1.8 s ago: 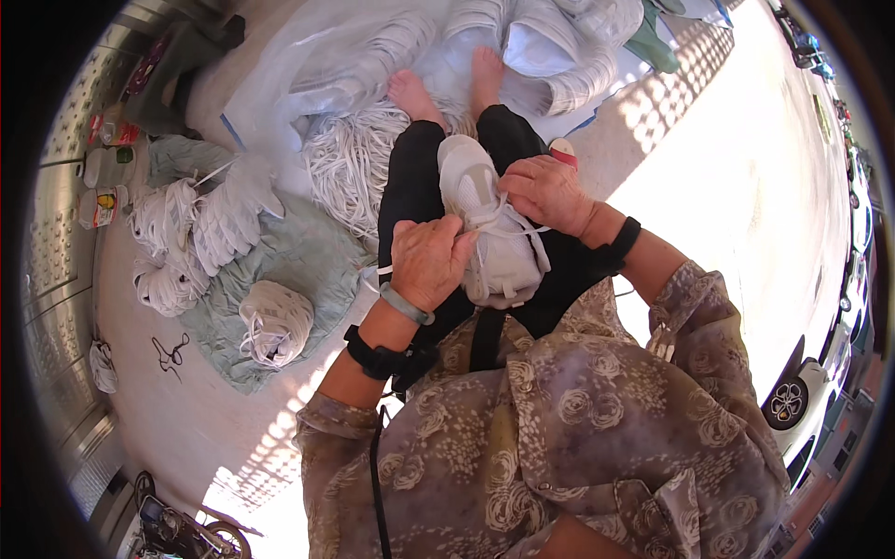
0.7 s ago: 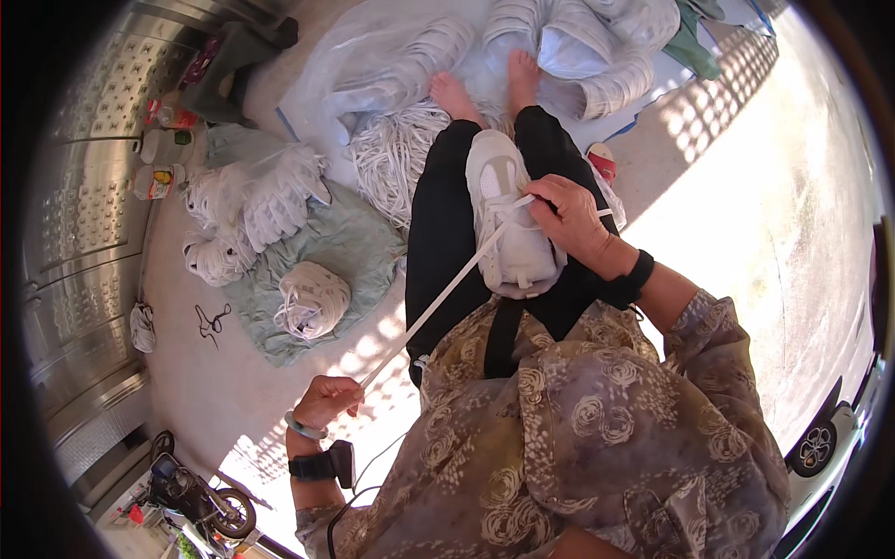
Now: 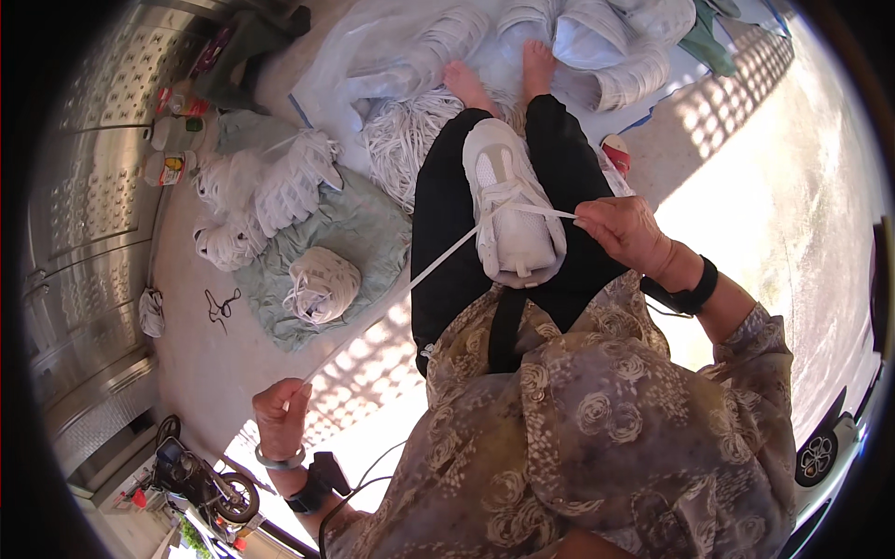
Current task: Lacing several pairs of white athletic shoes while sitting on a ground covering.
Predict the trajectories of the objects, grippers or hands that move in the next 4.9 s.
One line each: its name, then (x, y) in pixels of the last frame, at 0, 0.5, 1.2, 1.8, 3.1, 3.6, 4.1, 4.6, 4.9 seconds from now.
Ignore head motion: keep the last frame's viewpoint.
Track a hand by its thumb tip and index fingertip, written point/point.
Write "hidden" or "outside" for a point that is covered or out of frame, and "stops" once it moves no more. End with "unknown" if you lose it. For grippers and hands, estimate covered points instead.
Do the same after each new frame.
white athletic shoe upper: (512, 205) (511, 205) (513, 205) (513, 205) (521, 196) (667, 247) (516, 204) stops
white flat shoelace: (503, 207) (487, 208) (512, 202) (511, 203) (507, 180) (673, 213) (514, 200) (523, 184) (523, 185)
left hand: (308, 390)/(305, 395) (247, 420)/(237, 409) (271, 387)/(270, 386) (257, 328)/(254, 323) (142, 331)/(146, 325) (96, 320)/(105, 323) (393, 255)/(394, 276) (517, 224)/(502, 224) (516, 227)/(501, 227)
right hand: (585, 223)/(582, 215) (520, 198)/(522, 189) (752, 218)/(749, 210) (854, 250)/(852, 246) (440, 92)/(443, 99) unknown

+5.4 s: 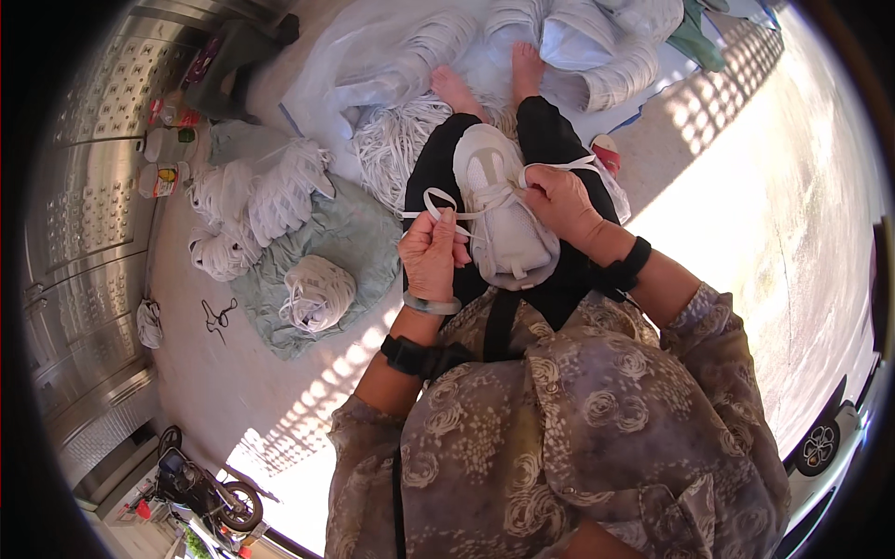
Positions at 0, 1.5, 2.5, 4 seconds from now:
left hand: (446, 211)/(458, 218) (458, 192)/(452, 182) (476, 194)/(466, 178) (481, 235)/(488, 201)
right hand: (520, 191)/(530, 188) (504, 217)/(496, 207) (502, 213)/(500, 204) (499, 215)/(499, 211)

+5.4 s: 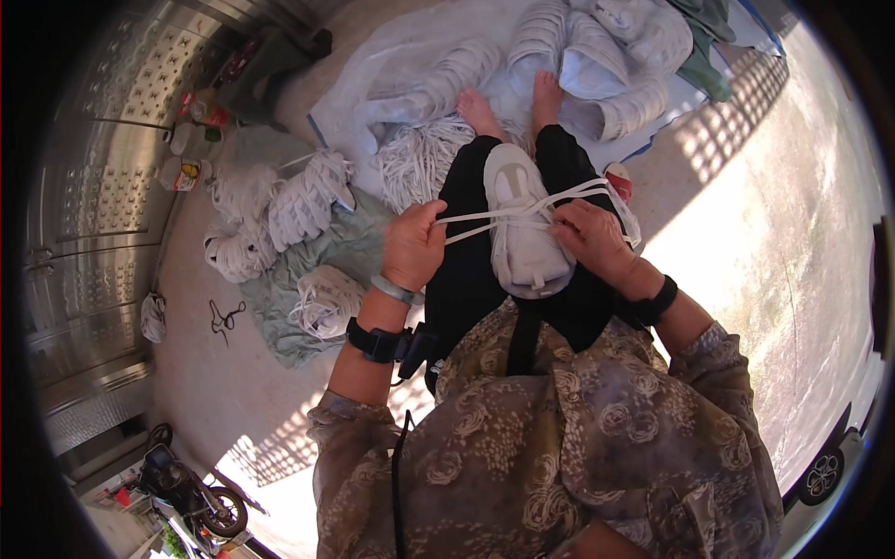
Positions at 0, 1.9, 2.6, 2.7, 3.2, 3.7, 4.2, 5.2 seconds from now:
white flat shoelace: (522, 214) (542, 201) (519, 216) (520, 215) (528, 217) (527, 213) (523, 217) (522, 236)
left hand: (443, 222)/(444, 206) (530, 225)/(524, 214) (326, 341)/(322, 337) (302, 378)/(295, 374) (463, 237)/(462, 226) (515, 249)/(518, 228) (490, 256)/(491, 255) (418, 358)/(423, 351)
right hand: (558, 231)/(562, 223) (550, 225)/(539, 214) (554, 240)/(565, 188) (556, 235)/(567, 185) (566, 190)/(555, 180) (545, 217)/(555, 217) (532, 204)/(543, 209) (539, 215)/(543, 207)

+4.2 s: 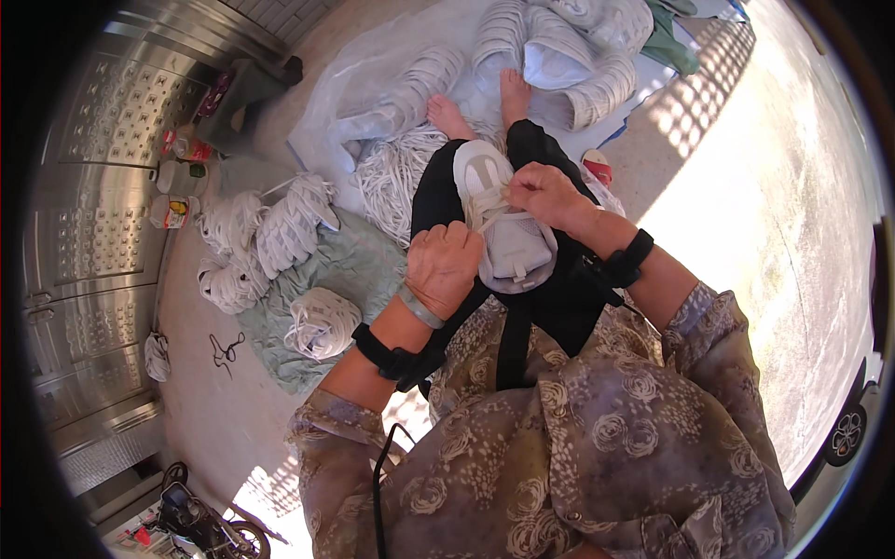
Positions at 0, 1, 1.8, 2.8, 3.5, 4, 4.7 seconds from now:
left hand: (465, 251)/(466, 249) (403, 362)/(407, 353) (502, 277)/(476, 223) (483, 211)/(480, 212) (427, 275)/(421, 286) (267, 347)/(266, 347) (335, 329)/(338, 349)
right hand: (503, 195)/(516, 199) (512, 205)/(516, 196) (531, 234)/(540, 213) (524, 239)/(532, 220) (587, 203)/(577, 197) (774, 156)/(773, 147) (671, 202)/(677, 222)

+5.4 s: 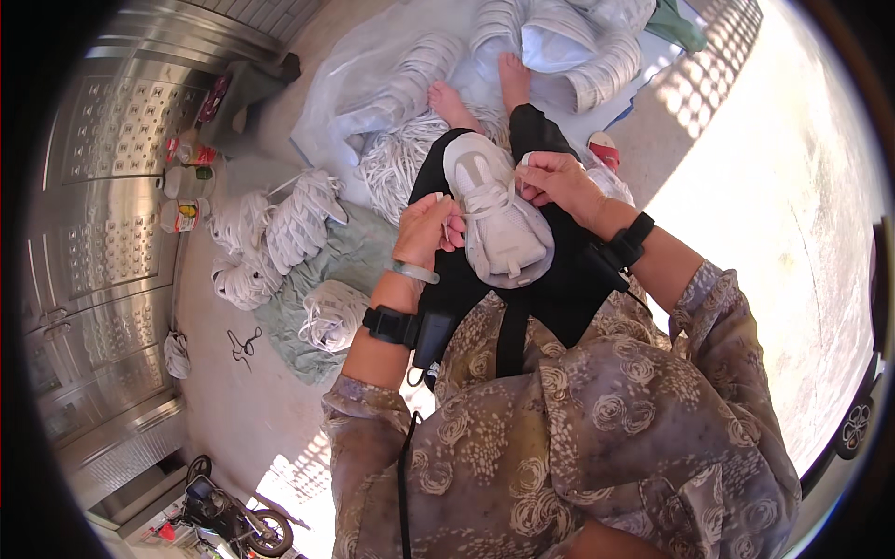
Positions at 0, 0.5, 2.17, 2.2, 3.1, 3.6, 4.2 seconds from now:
left hand: (450, 198)/(458, 213) (448, 221)/(463, 234) (468, 214)/(464, 206) (469, 215)/(466, 207) (467, 238)/(467, 219) (486, 242)/(476, 224) (448, 224)/(439, 197)
right hand: (519, 167)/(522, 182) (521, 183)/(522, 188) (508, 222)/(492, 205) (509, 222)/(493, 206) (480, 232)/(479, 226) (685, 201)/(694, 209) (533, 235)/(533, 212)

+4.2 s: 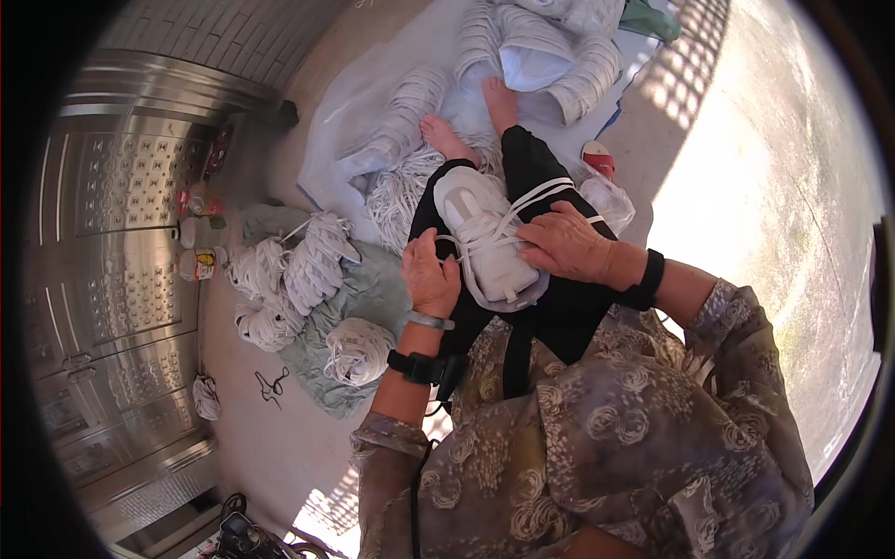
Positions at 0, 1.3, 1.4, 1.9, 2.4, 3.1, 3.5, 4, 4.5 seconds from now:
white flat shoelace: (492, 232) (487, 235) (488, 234) (507, 224) (516, 225) (521, 224) (499, 234) (491, 237) (490, 239)
left hand: (450, 255)/(437, 231) (430, 261)/(432, 276) (462, 265)/(454, 264) (495, 244)/(489, 243) (508, 241)/(503, 233) (494, 261)/(493, 263) (342, 403)/(339, 402) (447, 268)/(438, 262) (465, 283)/(454, 292)
right hand: (530, 256)/(527, 234) (589, 218)/(587, 218) (634, 188)/(630, 181) (555, 255)/(547, 214) (533, 236)/(526, 221) (534, 242)/(525, 216) (537, 227)/(538, 204) (514, 210)/(513, 211) (528, 222)/(517, 215)

